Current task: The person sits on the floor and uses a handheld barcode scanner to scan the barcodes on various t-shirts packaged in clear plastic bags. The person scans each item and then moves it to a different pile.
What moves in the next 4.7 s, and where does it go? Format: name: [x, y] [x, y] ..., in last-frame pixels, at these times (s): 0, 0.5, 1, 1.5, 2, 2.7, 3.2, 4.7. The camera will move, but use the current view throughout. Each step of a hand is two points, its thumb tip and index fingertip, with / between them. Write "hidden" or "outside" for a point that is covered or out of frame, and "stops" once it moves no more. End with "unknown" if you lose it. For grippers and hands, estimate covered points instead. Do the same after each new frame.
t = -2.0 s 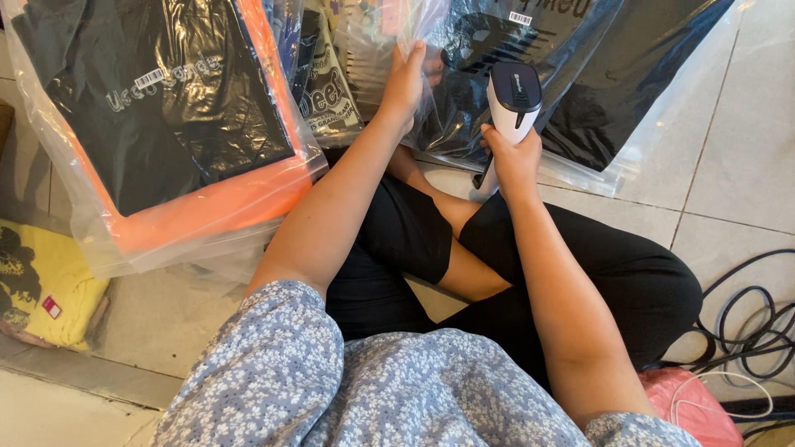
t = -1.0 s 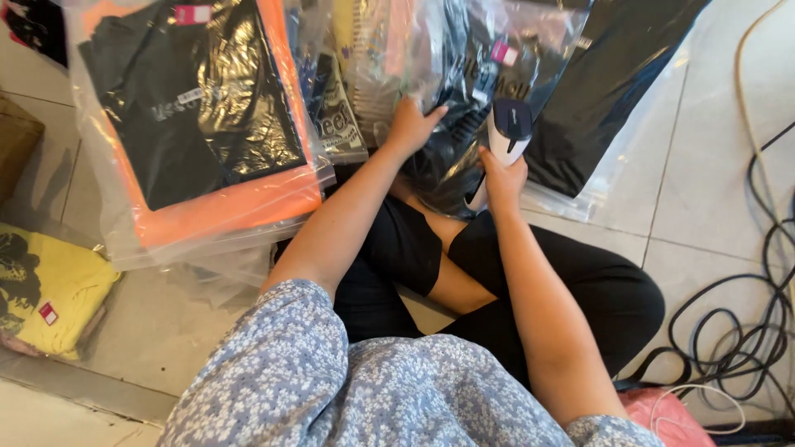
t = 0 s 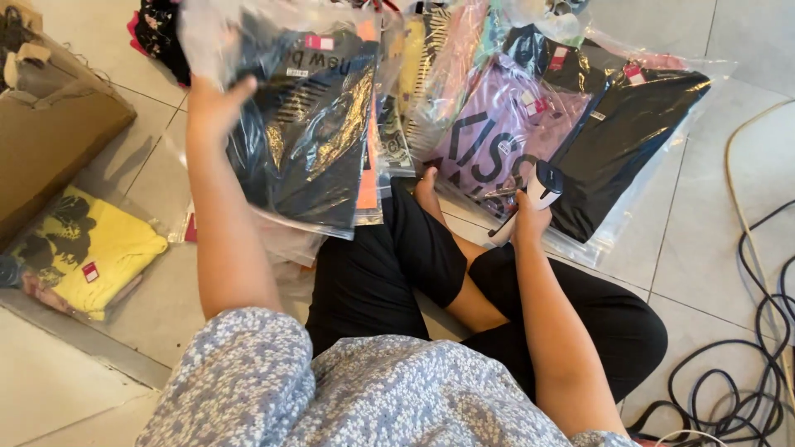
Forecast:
white and black barcode scanner: [537, 194] [536, 194] [536, 189] [523, 186] [533, 184] [551, 167] [566, 158] [517, 164]
bagged purple KISS t-shirt: [503, 137] [503, 137] [507, 128] [505, 124] [511, 120] [517, 113] [504, 123] [504, 124]
left hand: [254, 80]/[214, 61] [469, 123]/[459, 59] [474, 135]/[466, 108] [480, 125]/[468, 101] [479, 120]/[468, 99] [492, 107]/[488, 106] [466, 114]/[455, 92] [477, 111]/[478, 99]
right hand: [519, 193]/[524, 196] [514, 197]/[524, 201] [516, 190]/[524, 193] [504, 186]/[514, 189] [515, 188]/[524, 189] [528, 171]/[531, 171] [540, 164]/[543, 160] [496, 176]/[501, 181]

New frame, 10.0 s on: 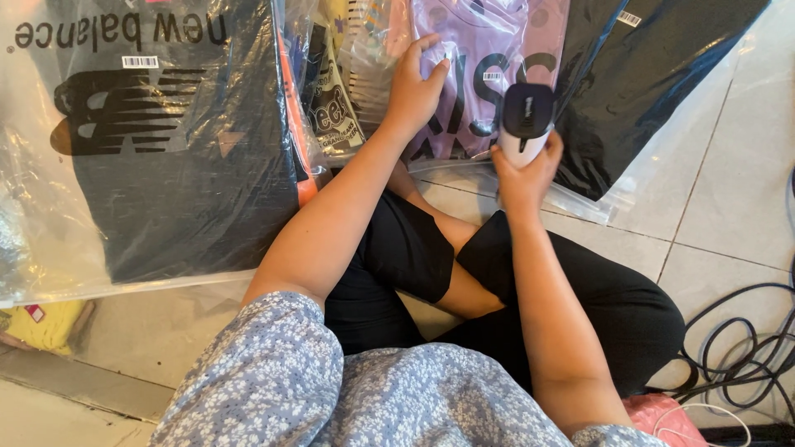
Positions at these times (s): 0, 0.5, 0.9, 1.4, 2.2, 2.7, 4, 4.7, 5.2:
white and black barcode scanner: [524, 127] [514, 137] [509, 139] [510, 141] [546, 157] [557, 188] [302, 248] [324, 252] [337, 273]
dark t-shirt in New Balance bag: [166, 127] [166, 127] [166, 127] [174, 177] [157, 363] [149, 414] [181, 383] [188, 366] [196, 232]
bagged purple KISS t-shirt: [484, 73] [491, 82] [483, 118] [483, 118] [483, 118] [483, 118] [221, 197] [232, 193] [294, 153]
bagged orange t-shirt: hidden [306, 216] [306, 216] [294, 273] [62, 328] outside stops
left hand: [444, 62]/[439, 37] [462, 133]/[448, 74] [455, 144]/[477, 45] [290, 59]/[236, 10] [255, 262]/[206, 219] [326, 261]/[288, 225] [215, 402]/[221, 313] [215, 400]/[225, 361] [196, 169]/[188, 155]
right hand: [494, 148]/[537, 132] [494, 164]/[518, 157] [489, 167]/[520, 156] [490, 171]/[523, 157] [518, 173]/[533, 167] [550, 202]/[542, 182] [293, 264]/[290, 246] [316, 276]/[309, 255] [339, 287]/[328, 278]

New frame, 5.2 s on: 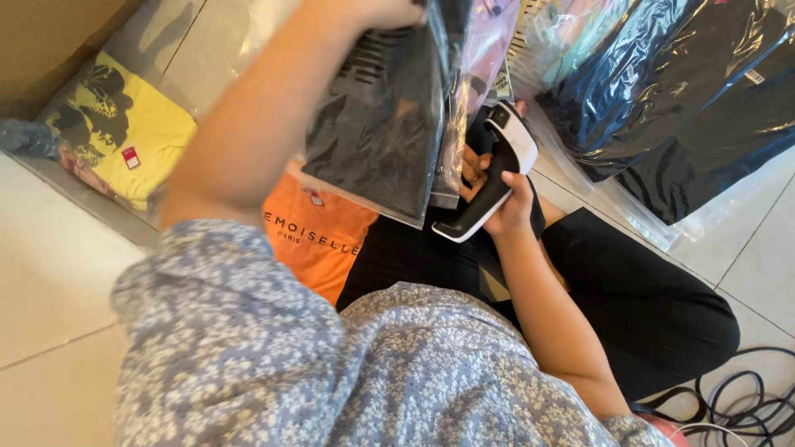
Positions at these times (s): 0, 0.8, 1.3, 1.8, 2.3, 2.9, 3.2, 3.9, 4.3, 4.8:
white and black barcode scanner: [503, 164] [472, 185] [512, 200] [622, 188] [720, 157] [699, 149] [691, 145] [680, 142] [694, 132] [750, 126]
dark t-shirt in New Balance bag: [373, 106] [345, 85] [351, 70] [354, 55] stops
bagged purple KISS t-shirt: [478, 68] [465, 56] stops
bagged navy t-shirt: [627, 75] [627, 75] [627, 75] [627, 75] [654, 71] [631, 89] [633, 88] [617, 94] [604, 101] [633, 121]
left hand: [420, 43]/[407, 34] [445, 48]/outside [453, 29]/outside [614, 52]/outside [619, 64]/[626, 35] [639, 87]/[636, 56] [658, 82]/[644, 36] [610, 68]/[597, 42] [594, 70]/[590, 48] [626, 102]/[621, 97]
right hand: [505, 174]/[486, 170] [470, 195]/[457, 189] [512, 206]/[497, 196] [631, 192]/[611, 173] [688, 155]/[697, 152] [677, 145]/[680, 152] [666, 150]/[668, 150] [656, 155]/[658, 151] [663, 149]/[671, 142] [710, 143]/[722, 146]

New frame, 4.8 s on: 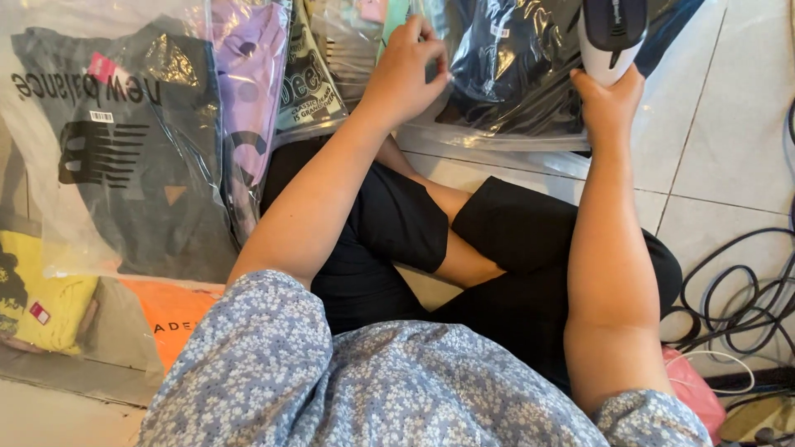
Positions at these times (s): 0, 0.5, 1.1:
white and black barcode scanner: [611, 35] [572, 49] [507, 93]
left hand: [450, 76]/[438, 75] [455, 96]/[467, 52] [440, 87]/[446, 36]
right hand: [575, 71]/[591, 69] [550, 86]/[579, 58] [489, 118]/[501, 121]

